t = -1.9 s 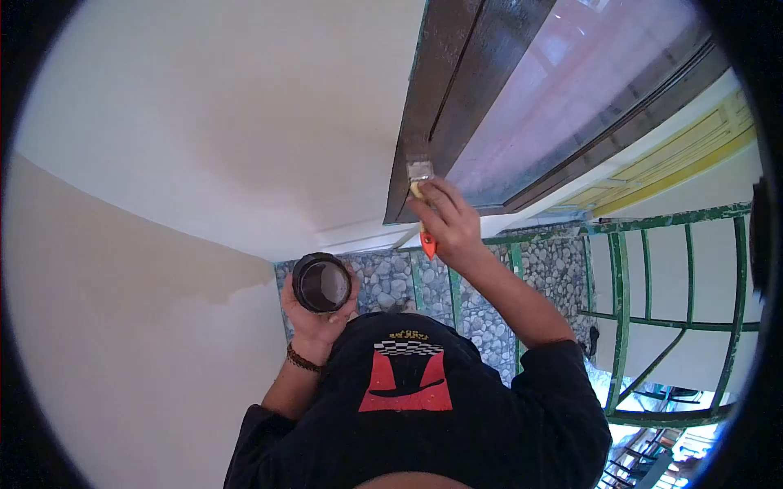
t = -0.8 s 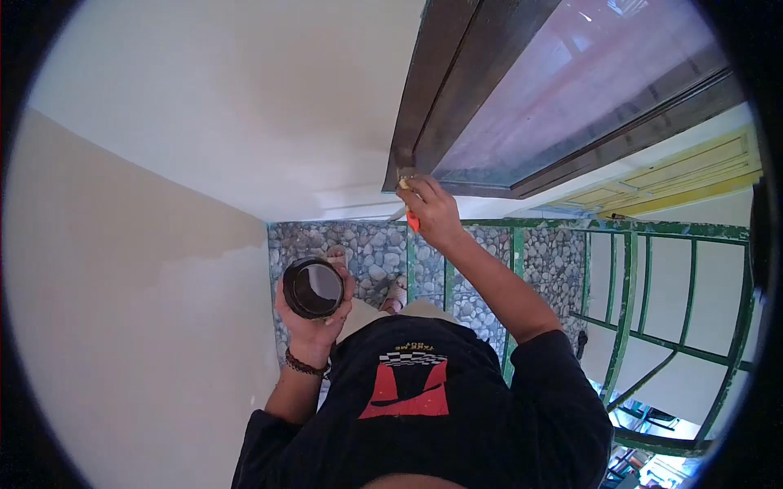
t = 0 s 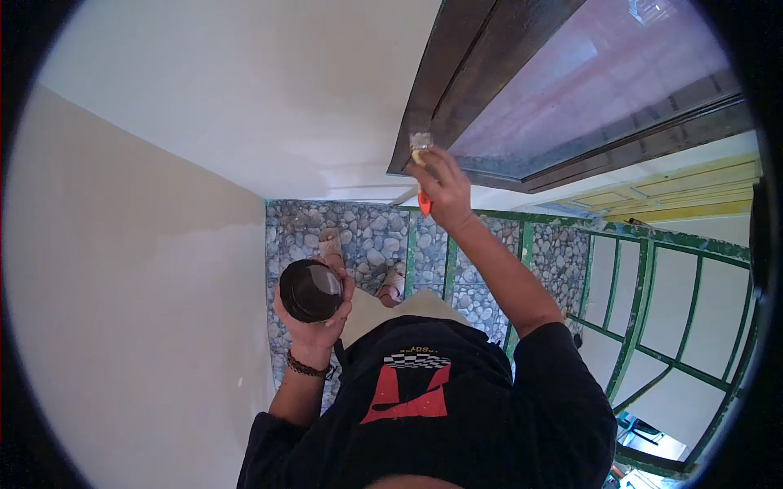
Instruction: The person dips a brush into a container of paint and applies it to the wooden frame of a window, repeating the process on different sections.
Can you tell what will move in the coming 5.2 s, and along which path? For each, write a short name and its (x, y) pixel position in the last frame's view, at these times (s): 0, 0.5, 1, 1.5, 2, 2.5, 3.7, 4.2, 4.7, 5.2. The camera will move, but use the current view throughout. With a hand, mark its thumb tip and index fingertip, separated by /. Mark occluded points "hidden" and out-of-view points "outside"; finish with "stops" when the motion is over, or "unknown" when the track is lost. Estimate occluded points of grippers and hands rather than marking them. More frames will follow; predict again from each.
paintbrush with orange-tipped handle: (422, 169) (433, 160) (409, 185) (471, 151) (623, 318) (545, 309) (572, 324) (578, 313) (502, 369) (496, 322)
small paint container with yellow label: (312, 291) (311, 285) (300, 279) (312, 274) (397, 236) (420, 261) (409, 241) (422, 239) (422, 241) (417, 227)
left hand: (278, 276)/(317, 260) (278, 267)/(317, 253) (271, 263)/(307, 248) (275, 261)/(319, 244) (347, 210)/(397, 209) (359, 223)/(409, 206) (344, 209)/(394, 211) (357, 207)/(407, 214) (353, 213)/(403, 210) (355, 199)/(406, 199)
right hand: (423, 180)/(416, 167) (432, 173)/(424, 156) (409, 198)/(403, 189) (465, 167)/(462, 155) (626, 337)/(660, 309) (505, 329)/(527, 306) (553, 344)/(566, 318) (557, 327)/(575, 316) (511, 398)/(520, 411) (510, 368)/(519, 377)

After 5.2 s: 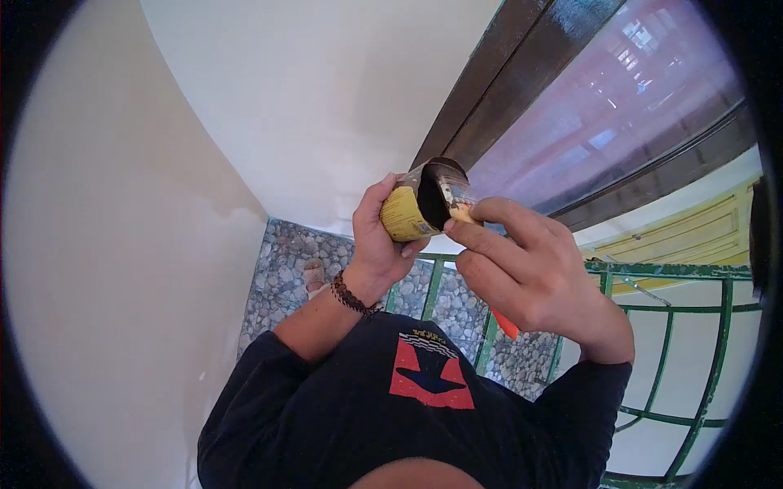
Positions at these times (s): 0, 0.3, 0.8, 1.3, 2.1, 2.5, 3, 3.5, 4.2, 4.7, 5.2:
paintbrush with orange-tipped handle: (467, 226) (472, 219) (505, 231) (495, 215) (565, 187) (596, 114) (556, 134) (555, 140) (553, 92) (518, 128) (484, 187)
small paint container with yellow label: (422, 200) (428, 198) (429, 197) (431, 198) (392, 220) (371, 223) (375, 228) stops
left hand: (388, 175)/(419, 182) (390, 170)/(422, 181) (387, 172)/(418, 179) (390, 173)/(431, 178) (364, 196)/(405, 198) (343, 198)/(386, 206) (350, 200)/(389, 207) (358, 201)/(395, 208) (350, 197)/(392, 203) (350, 197)/(390, 204) (360, 202)/(394, 206)
right hand: (478, 272)/(484, 263) (481, 266)/(488, 253) (485, 238)/(514, 238) (472, 209)/(502, 211) (559, 193)/(572, 198) (576, 108)/(604, 119) (542, 133)/(564, 137) (541, 137)/(561, 145) (535, 98)/(557, 96) (505, 128)/(520, 134) (477, 190)/(486, 186)

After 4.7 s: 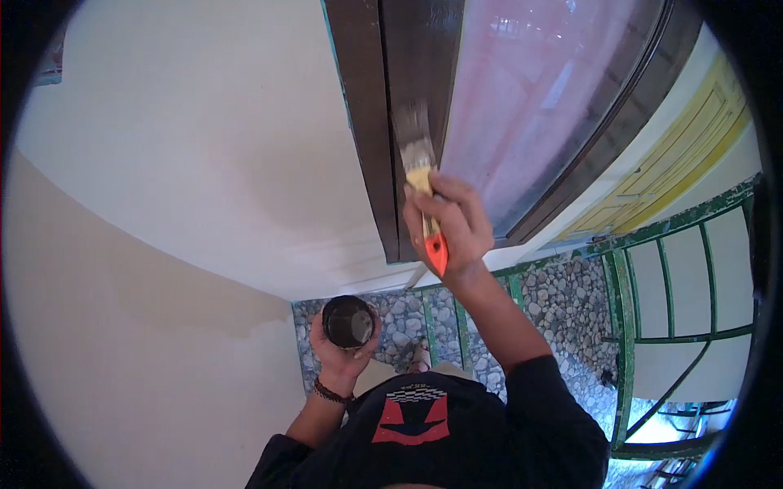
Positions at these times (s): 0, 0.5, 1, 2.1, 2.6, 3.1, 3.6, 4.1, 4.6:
paintbrush with orange-tipped handle: (422, 189) (433, 245) (471, 161) (414, 251) (432, 200) (432, 235) (428, 251) (446, 235) (428, 248)
left hand: (317, 309)/(353, 301) (327, 309)/(356, 301) (327, 310)/(355, 301) (312, 318)/(352, 307) (310, 318)/(353, 306) (321, 317)/(351, 307) (324, 312)/(356, 304) (330, 310)/(360, 303) (332, 310)/(363, 302)
right hand: (411, 195)/(424, 200) (428, 250)/(432, 245) (453, 157)/(473, 168) (407, 258)/(409, 256) (414, 210)/(424, 214) (425, 238)/(429, 236) (422, 253)/(428, 253) (432, 240)/(445, 243) (419, 254)/(428, 256)

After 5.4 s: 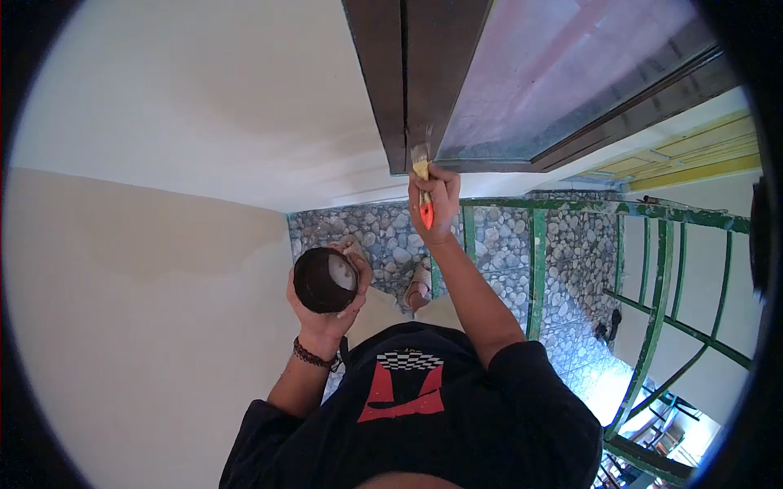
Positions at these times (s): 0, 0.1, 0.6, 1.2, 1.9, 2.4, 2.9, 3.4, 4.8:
paintbrush with orange-tipped handle: (422, 177) (423, 191) (451, 166) (464, 160) (449, 165) (546, 105) (454, 219) (486, 242) (500, 272)
small paint container with yellow label: (325, 280) (323, 280) (336, 284) (333, 287) (342, 278) (345, 278) (344, 274) (370, 288) (371, 259)
left hand: (300, 260)/(334, 246) (300, 260)/(333, 247) (309, 262)/(342, 248) (299, 267)/(343, 250) (309, 254)/(354, 243) (316, 254)/(356, 245) (310, 253)/(355, 245) (343, 264)/(391, 257) (356, 228)/(401, 232)
right hand: (411, 178)/(424, 182) (417, 187)/(427, 188) (435, 169)/(450, 175) (448, 160)/(463, 168) (437, 175)/(452, 179) (515, 90)/(545, 92) (450, 221)/(459, 220) (484, 250)/(491, 240) (496, 272)/(501, 269)

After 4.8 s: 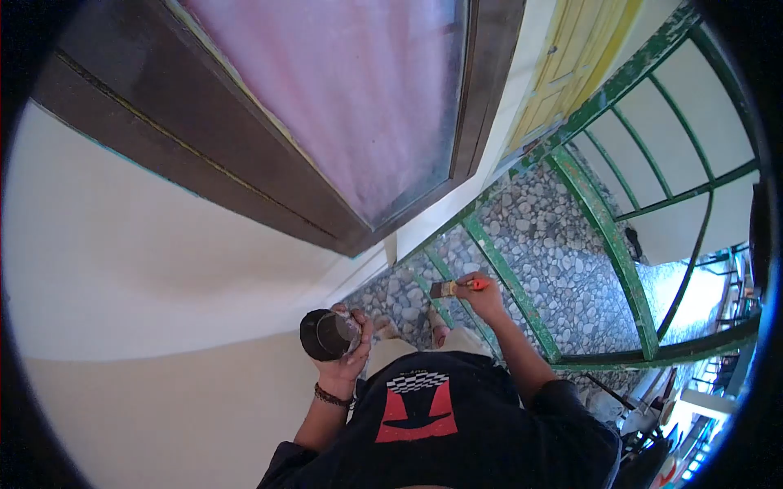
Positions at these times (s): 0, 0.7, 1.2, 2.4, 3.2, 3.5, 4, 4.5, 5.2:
paintbrush with orange-tipped handle: (459, 287) (499, 133) (485, 91) (483, 89) (484, 118) (479, 130) (457, 271) (451, 348) (480, 412)
small paint container with yellow label: (329, 335) (322, 308) (343, 293) (344, 294) (348, 285) (348, 286) (323, 284) (314, 368) (354, 486)
left hand: (310, 320)/(338, 308) (302, 285)/(333, 282) (326, 266)/(354, 268) (326, 266)/(354, 267) (330, 261)/(361, 263) (330, 261)/(361, 265) (309, 261)/(340, 259) (292, 352)/(324, 350) (333, 482)/(357, 479)
right hand: (455, 289)/(459, 284) (488, 144)/(498, 141) (472, 98)/(483, 99) (474, 100)/(482, 97) (474, 126)/(480, 121) (472, 136)/(479, 131) (470, 271)/(468, 267) (467, 342)/(461, 341) (488, 410)/(486, 404)

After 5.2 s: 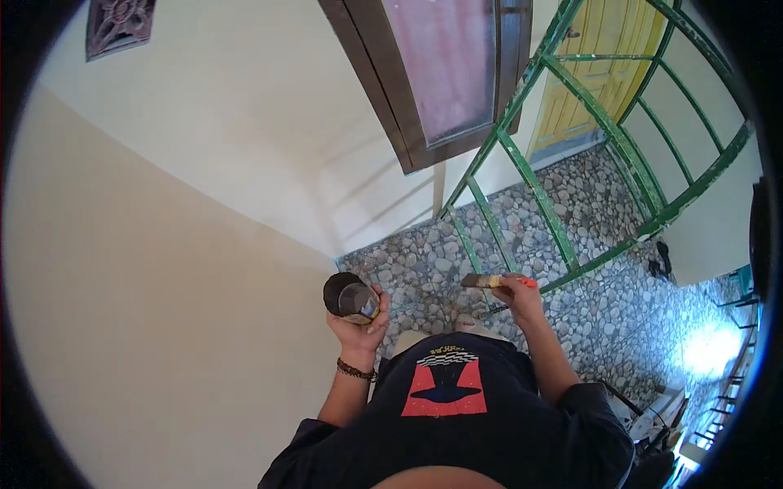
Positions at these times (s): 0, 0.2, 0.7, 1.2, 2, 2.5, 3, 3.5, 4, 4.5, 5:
paintbrush with orange-tipped handle: (497, 281) (490, 278) (461, 313) (439, 279) (464, 179) (456, 177) (438, 175) (429, 151) (426, 135) (431, 169) (421, 118)
small paint container with yellow label: (351, 298) (342, 314) (320, 363) (306, 346) (355, 238) (364, 214) (391, 226) (384, 250) (393, 247) (399, 243) (396, 225)
left hand: (330, 290)/(359, 281) (319, 306)/(350, 299) (298, 357)/(326, 351) (284, 343)/(306, 334) (330, 238)/(350, 224) (344, 204)/(368, 199) (378, 221)/(397, 218) (373, 247)/(386, 243) (380, 246)/(397, 240) (387, 242)/(403, 235) (384, 223)/(399, 218)
right hand: (504, 277)/(503, 275) (495, 279)/(499, 271) (468, 314)/(472, 306) (445, 276)/(452, 272) (471, 176)/(473, 175) (463, 175)/(464, 174) (439, 178)/(443, 172) (427, 154)/(432, 148) (424, 135)/(428, 127) (426, 165)/(428, 160) (414, 121)/(415, 116)

